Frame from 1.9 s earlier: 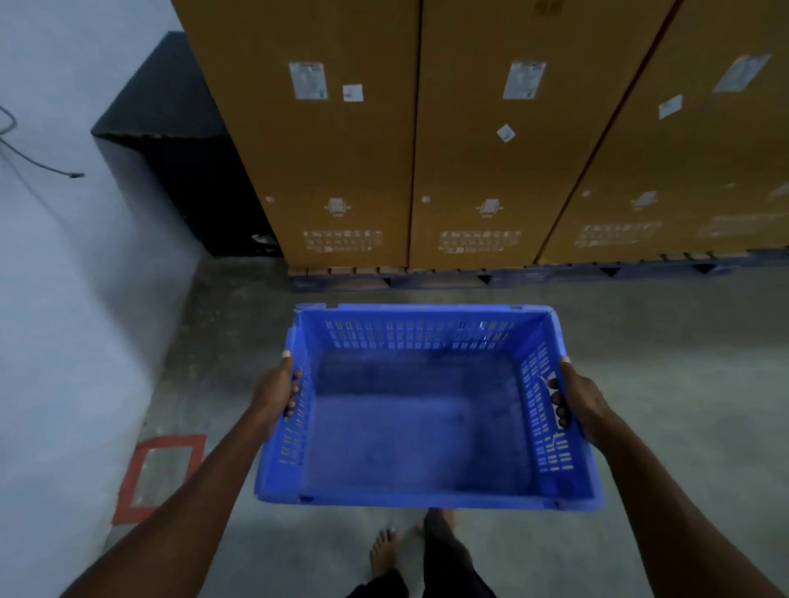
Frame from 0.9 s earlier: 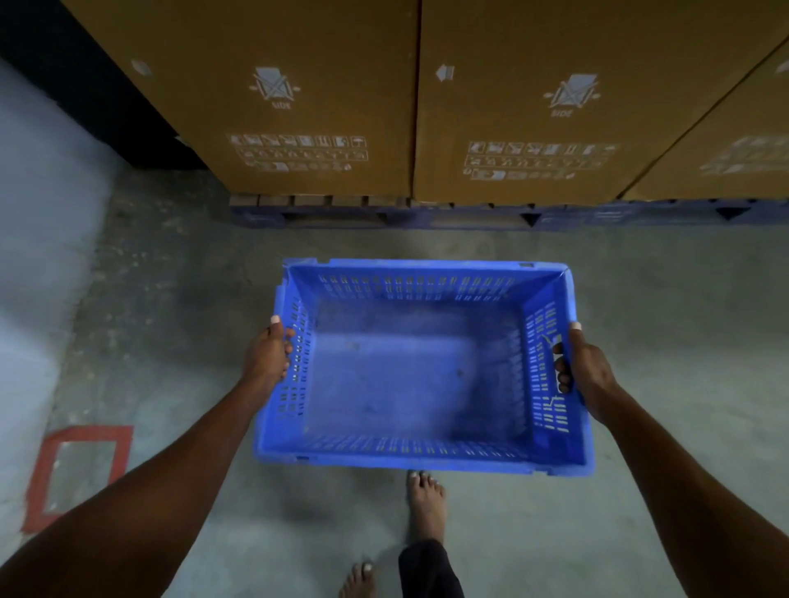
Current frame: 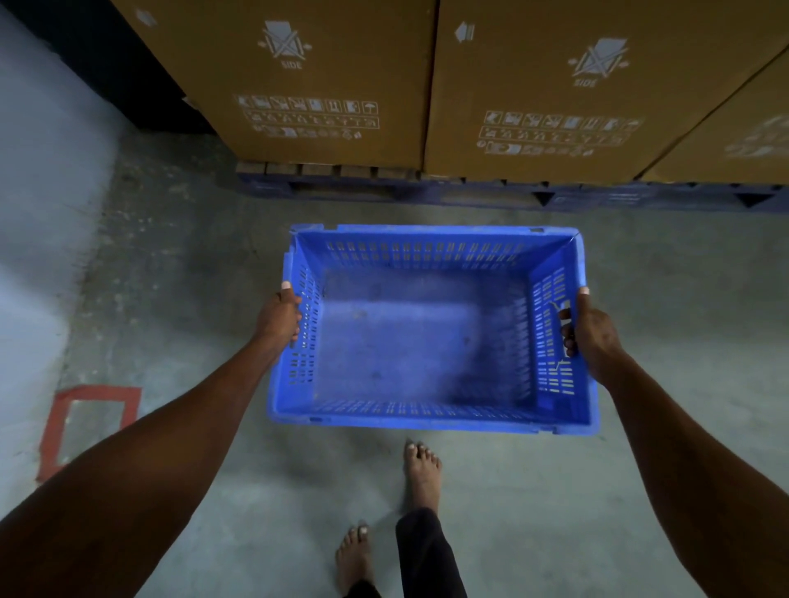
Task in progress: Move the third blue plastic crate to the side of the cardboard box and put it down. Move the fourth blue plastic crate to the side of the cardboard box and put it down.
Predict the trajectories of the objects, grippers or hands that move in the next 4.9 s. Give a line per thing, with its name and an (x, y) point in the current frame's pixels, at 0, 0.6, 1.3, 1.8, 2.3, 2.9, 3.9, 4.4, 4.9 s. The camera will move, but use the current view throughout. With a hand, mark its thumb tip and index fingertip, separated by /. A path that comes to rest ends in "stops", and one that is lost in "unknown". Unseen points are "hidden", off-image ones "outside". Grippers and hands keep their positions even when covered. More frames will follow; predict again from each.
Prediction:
left hand: (285, 282)/(300, 303) (236, 363)/(200, 315) unknown
right hand: (585, 286)/(561, 319) (519, 333)/(553, 280) unknown

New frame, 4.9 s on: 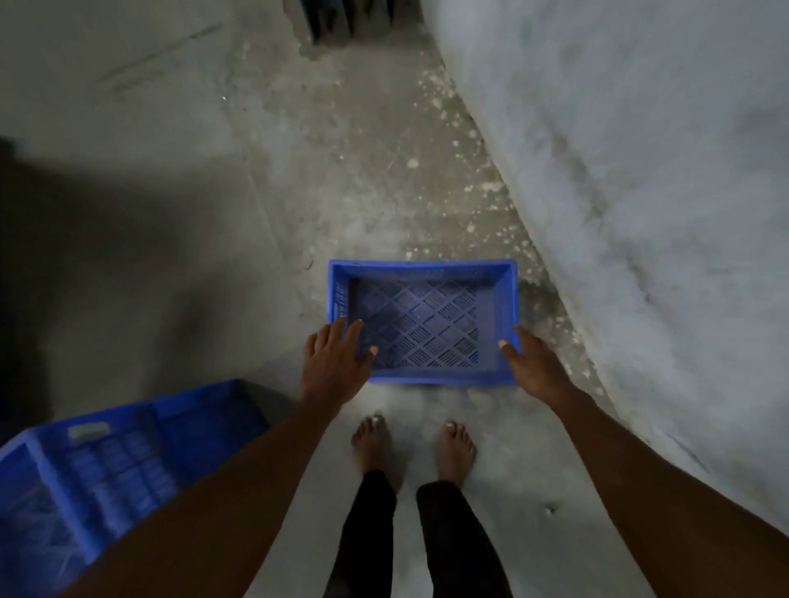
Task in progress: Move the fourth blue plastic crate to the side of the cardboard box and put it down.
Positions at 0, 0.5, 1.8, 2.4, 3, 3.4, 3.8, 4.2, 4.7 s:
blue plastic crate with lattice bottom: (423, 322) (426, 322) (649, 590) hidden hidden hidden hidden hidden hidden
left hand: (372, 350)/(354, 330) (340, 297)/(336, 313) unknown
right hand: (499, 345)/(516, 329) (508, 306)/(509, 320) unknown

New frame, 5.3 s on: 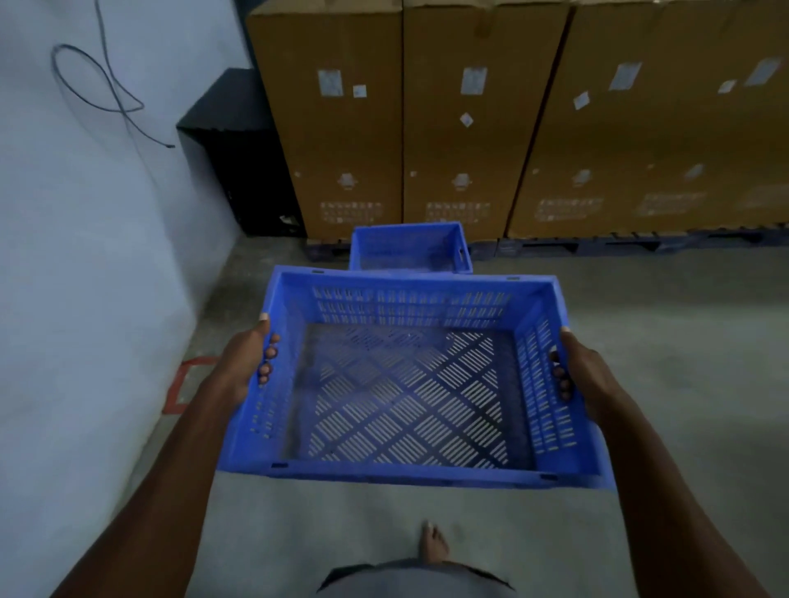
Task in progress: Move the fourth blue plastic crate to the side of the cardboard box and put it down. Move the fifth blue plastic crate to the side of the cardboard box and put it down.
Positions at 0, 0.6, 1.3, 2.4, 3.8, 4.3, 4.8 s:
blue plastic crate with lattice bottom: (415, 377) (409, 248) (412, 230) (410, 234) (404, 235) (404, 235) hidden
left hand: (265, 313)/(278, 339) (313, 198)/(320, 214) (343, 196)/(349, 205) (346, 205)/(351, 214) (339, 196)/(325, 192) (246, 350)/(209, 362) outside
right hand: (562, 325)/(550, 358) (495, 199)/(491, 221) (474, 191)/(470, 204) (466, 197)/(463, 210) (411, 181)/(420, 176) (289, 292)/(274, 274) outside

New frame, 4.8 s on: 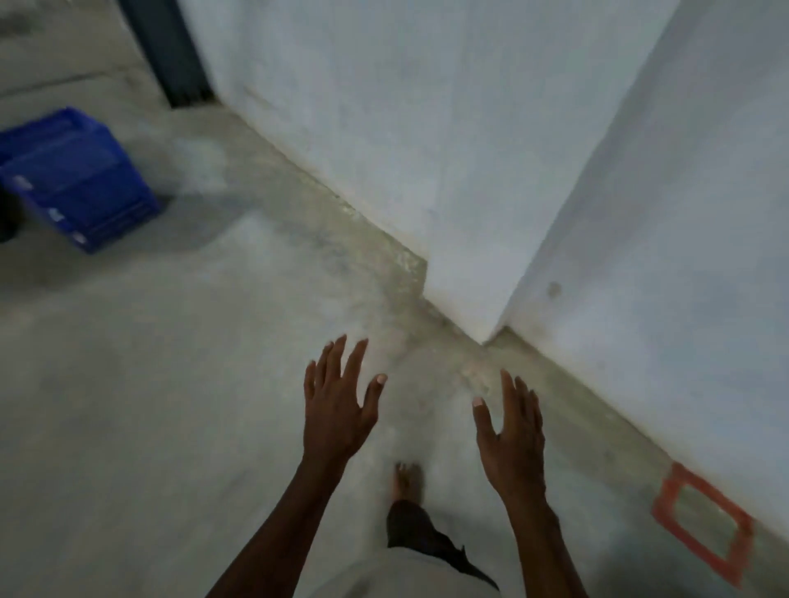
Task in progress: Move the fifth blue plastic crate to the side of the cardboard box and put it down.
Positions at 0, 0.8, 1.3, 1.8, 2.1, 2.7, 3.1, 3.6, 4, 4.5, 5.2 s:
blue plastic crate with lattice bottom: (52, 150) (52, 150) (52, 150) (52, 150) (52, 150) (52, 150) (52, 150) (58, 147) (52, 140) (3, 67) (15, 20)
left hand: (379, 376)/(362, 341) (91, 217)/(70, 215) (35, 123)/(19, 121) (0, 78)/outside outside outside outside outside outside outside outside
right hand: (479, 402)/(506, 372) (166, 191)/(174, 177) (96, 113)/(107, 102) (40, 56)/(59, 61) (24, 58)/(38, 58) (27, 67)/(34, 63) (62, 106)/(70, 104) (83, 110)/(95, 123) (79, 103)/(84, 112) (46, 29)/(50, 41) outside/(60, 1)

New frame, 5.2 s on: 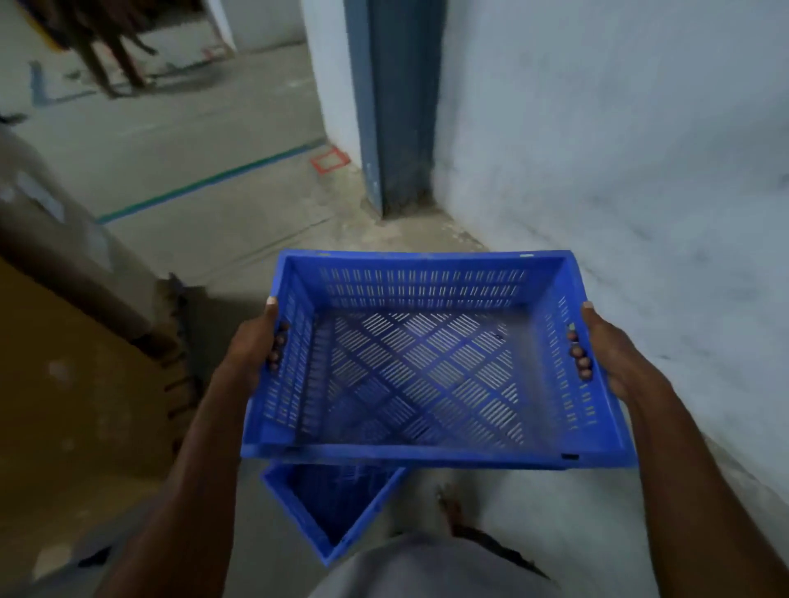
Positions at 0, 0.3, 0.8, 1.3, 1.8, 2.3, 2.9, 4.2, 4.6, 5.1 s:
blue plastic crate with lattice bottom: (434, 361) (551, 406) outside outside hidden hidden hidden hidden hidden hidden
left hand: (274, 294)/(287, 329) (420, 263)/(417, 299) outside outside unknown
right hand: (585, 301)/(572, 337) outside/(772, 490) unknown

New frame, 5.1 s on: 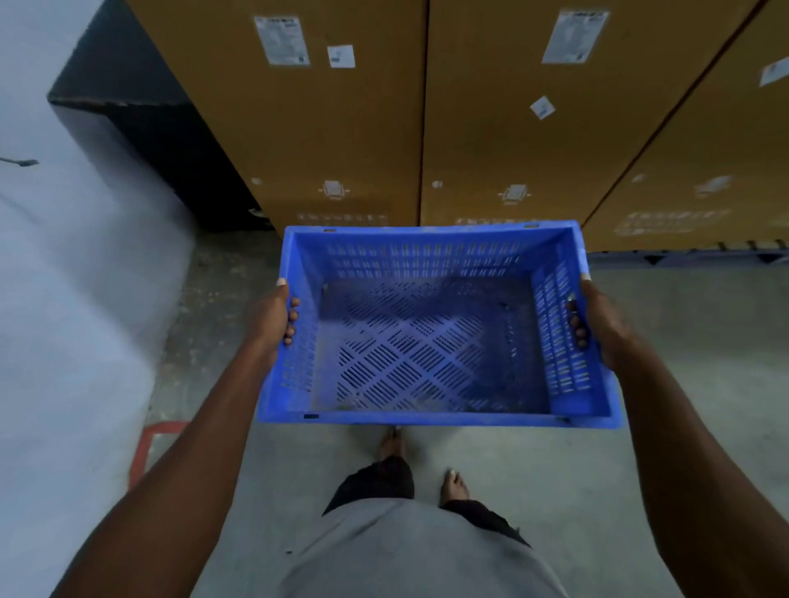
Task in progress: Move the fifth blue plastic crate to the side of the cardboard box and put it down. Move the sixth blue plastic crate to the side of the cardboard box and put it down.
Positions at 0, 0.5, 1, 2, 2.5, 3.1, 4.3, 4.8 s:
blue plastic crate with lattice bottom: (438, 325) (435, 307) (434, 304) (434, 304) (435, 303) (440, 315) hidden hidden
left hand: (282, 280)/(296, 307) (290, 261)/(303, 287) (290, 258)/(304, 286) (290, 259)/(302, 287) (295, 260)/(301, 284) (376, 295)/(339, 255) unknown
right hand: (584, 274)/(571, 309) (573, 255)/(560, 289) (573, 252)/(560, 285) (575, 255)/(562, 288) (569, 258)/(559, 289) (521, 289)/(548, 249) unknown

